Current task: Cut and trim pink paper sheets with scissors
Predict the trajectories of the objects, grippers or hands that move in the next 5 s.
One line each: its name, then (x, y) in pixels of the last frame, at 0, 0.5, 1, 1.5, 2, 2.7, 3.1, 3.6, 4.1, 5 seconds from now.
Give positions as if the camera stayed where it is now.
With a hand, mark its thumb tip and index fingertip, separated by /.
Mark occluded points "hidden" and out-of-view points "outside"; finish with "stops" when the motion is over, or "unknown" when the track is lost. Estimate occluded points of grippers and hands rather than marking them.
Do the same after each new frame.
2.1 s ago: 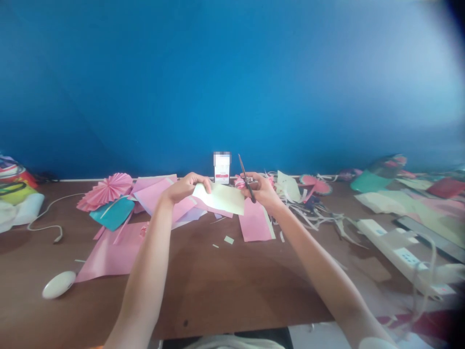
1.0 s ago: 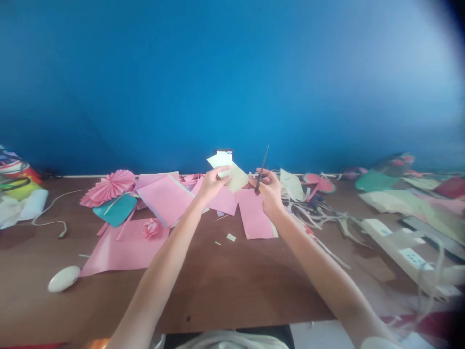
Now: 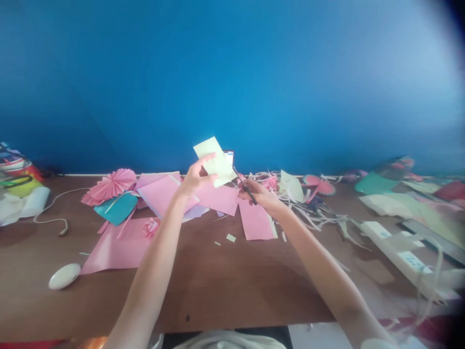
pale green paper sheet: (215, 162) (215, 164) (215, 162) (214, 162) (214, 163) (215, 162) (215, 163) (218, 166) (225, 170) hidden
left hand: (218, 176)/(216, 154) (218, 179)/(216, 154) (219, 178)/(216, 153) (218, 178)/(215, 153) (217, 177)/(214, 153) (223, 181)/(218, 155) (219, 180)/(215, 153) (224, 183)/(222, 156) (230, 188)/(226, 158) unknown
right hand: (241, 196)/(240, 188) (235, 198)/(236, 191) (233, 197)/(234, 191) (233, 197)/(234, 191) (233, 196)/(234, 192) (232, 198)/(233, 193) (233, 196)/(234, 192) (234, 196)/(233, 192) (235, 195)/(235, 190) (236, 192)/(235, 190)

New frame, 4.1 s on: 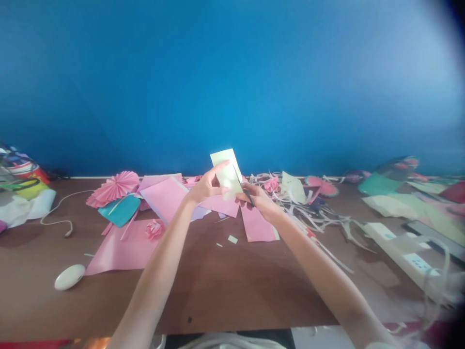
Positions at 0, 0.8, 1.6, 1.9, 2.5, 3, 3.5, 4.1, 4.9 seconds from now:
scissors: (243, 189) (244, 191) (239, 190) (241, 190) (246, 187) (244, 188) (244, 192) (239, 189) (261, 194)
pale green paper sheet: (227, 172) hidden (225, 176) (228, 176) (234, 176) (233, 178) (210, 192) (204, 183) (204, 183)
pale green paper strip: hidden hidden hidden hidden hidden hidden (240, 175) (234, 182) (227, 190)
right hand: (237, 197)/(236, 192) (237, 193)/(237, 191) (233, 197)/(233, 194) (234, 195)/(235, 192) (238, 191)/(239, 189) (238, 192)/(238, 191) (237, 195)/(238, 193) (237, 200)/(233, 198) (262, 202)/(261, 195)

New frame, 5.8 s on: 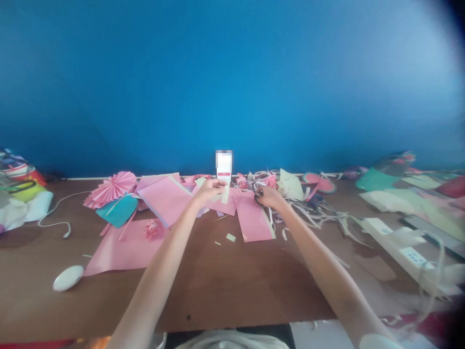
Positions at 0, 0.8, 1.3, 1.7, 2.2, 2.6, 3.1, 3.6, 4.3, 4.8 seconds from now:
scissors: (257, 194) (259, 190) (263, 171) (268, 169) (249, 194) (246, 200) hidden hidden (247, 209) (247, 209)
pale green paper strip: (226, 192) (225, 191) (213, 180) (213, 185) (213, 191) hidden hidden hidden (256, 176) (245, 184)
pink sheet with pale green edge: (254, 217) (253, 217) hidden (232, 186) (200, 180) (211, 188) (227, 195) (236, 201) (218, 197) (223, 197)
left hand: (226, 189)/(228, 185) (225, 190)/(227, 183) (213, 176)/(216, 175) (231, 194)/(225, 197) (196, 180)/(196, 182) (205, 192)/(202, 193) (218, 202)/(222, 200) (222, 204)/(226, 204) (209, 200)/(211, 198) (217, 203)/(222, 197)
right hand: (257, 199)/(257, 193) (261, 197)/(258, 190) (260, 183)/(261, 173) (259, 176)/(265, 171) (248, 200)/(250, 193) (247, 206)/(246, 198) (240, 200)/(236, 195) unknown

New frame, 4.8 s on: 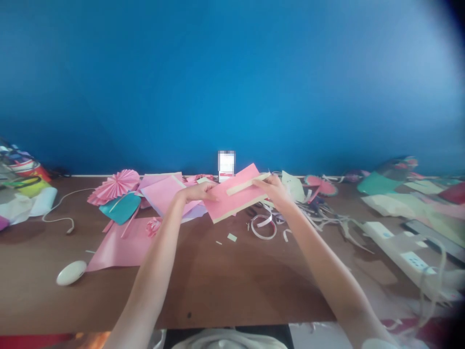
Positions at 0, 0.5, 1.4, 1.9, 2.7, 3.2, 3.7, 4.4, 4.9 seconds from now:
pale green paper strip: (248, 184) (261, 174) (273, 166) (255, 173) (235, 206) (252, 182) (253, 181) (242, 182) (249, 179)
pink sheet with pale green edge: (235, 194) (245, 179) (244, 183) (246, 190) (247, 186) (245, 196) stops
left hand: (220, 203)/(225, 197) (223, 176)/(224, 173) (227, 176)/(227, 183) (233, 180)/(236, 183) (236, 178)/(238, 176) (235, 183)/(241, 182) (237, 177)/(233, 189) (239, 181)/(240, 188) (241, 187)/(245, 184)
right hand: (253, 182)/(254, 186) (267, 172)/(266, 177) (278, 165)/(273, 170) (262, 172)/(261, 175) (232, 204)/(234, 197) (250, 181)/(251, 179) (251, 181)/(252, 180) (247, 184)/(242, 183) (251, 179)/(251, 183)

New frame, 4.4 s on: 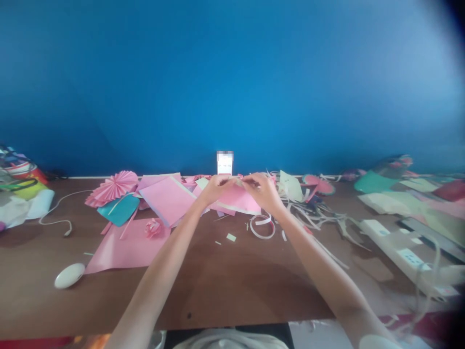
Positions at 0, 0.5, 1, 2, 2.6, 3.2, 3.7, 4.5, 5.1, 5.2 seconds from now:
pale green paper strip: (240, 182) (247, 179) (245, 182) (243, 182) (244, 182) (246, 180) (246, 179) (250, 179) stops
pink sheet with pale green edge: (240, 198) (243, 198) (242, 199) (243, 201) (243, 202) (243, 199) (243, 198) (249, 199) stops
left hand: (237, 181)/(238, 188) (239, 187)/(243, 184) (240, 188)/(243, 179) (241, 187)/(246, 188) (240, 183)/(244, 190) (236, 178)/(233, 189) (236, 175)/(239, 183) (243, 180)/(246, 178) stops
right hand: (245, 183)/(241, 183) (249, 178)/(249, 182) (248, 181)/(247, 182) (247, 182)/(245, 183) (247, 182)/(245, 183) (252, 177)/(251, 179) (252, 178)/(251, 179) (254, 176)/(256, 182) (256, 173)/(259, 179) (256, 172)/(259, 179)

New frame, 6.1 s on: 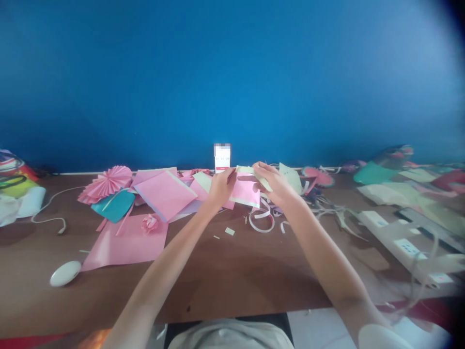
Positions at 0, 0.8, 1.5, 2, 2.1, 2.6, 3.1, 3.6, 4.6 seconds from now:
pale green paper strip: (251, 173) (249, 181) (248, 181) (252, 179) (253, 182) (254, 186) (249, 182) (249, 182) (257, 190)
pink sheet with pale green edge: (245, 192) (252, 201) (253, 203) (253, 203) (254, 203) (247, 199) stops
left hand: (234, 174)/(238, 179) (241, 183)/(243, 184) (239, 186)/(241, 187) (238, 186)/(239, 191) (240, 184)/(242, 188) (243, 176)/(245, 182) (244, 177)/(245, 186) (244, 178)/(242, 188) (243, 175)/(239, 186)
right hand: (254, 166)/(257, 173) (244, 177)/(247, 172) (248, 180)/(247, 173) (247, 176)/(249, 170) (247, 175)/(247, 170) (245, 174)/(247, 178) (246, 174)/(246, 177) (245, 174)/(245, 177) (248, 182)/(249, 187)

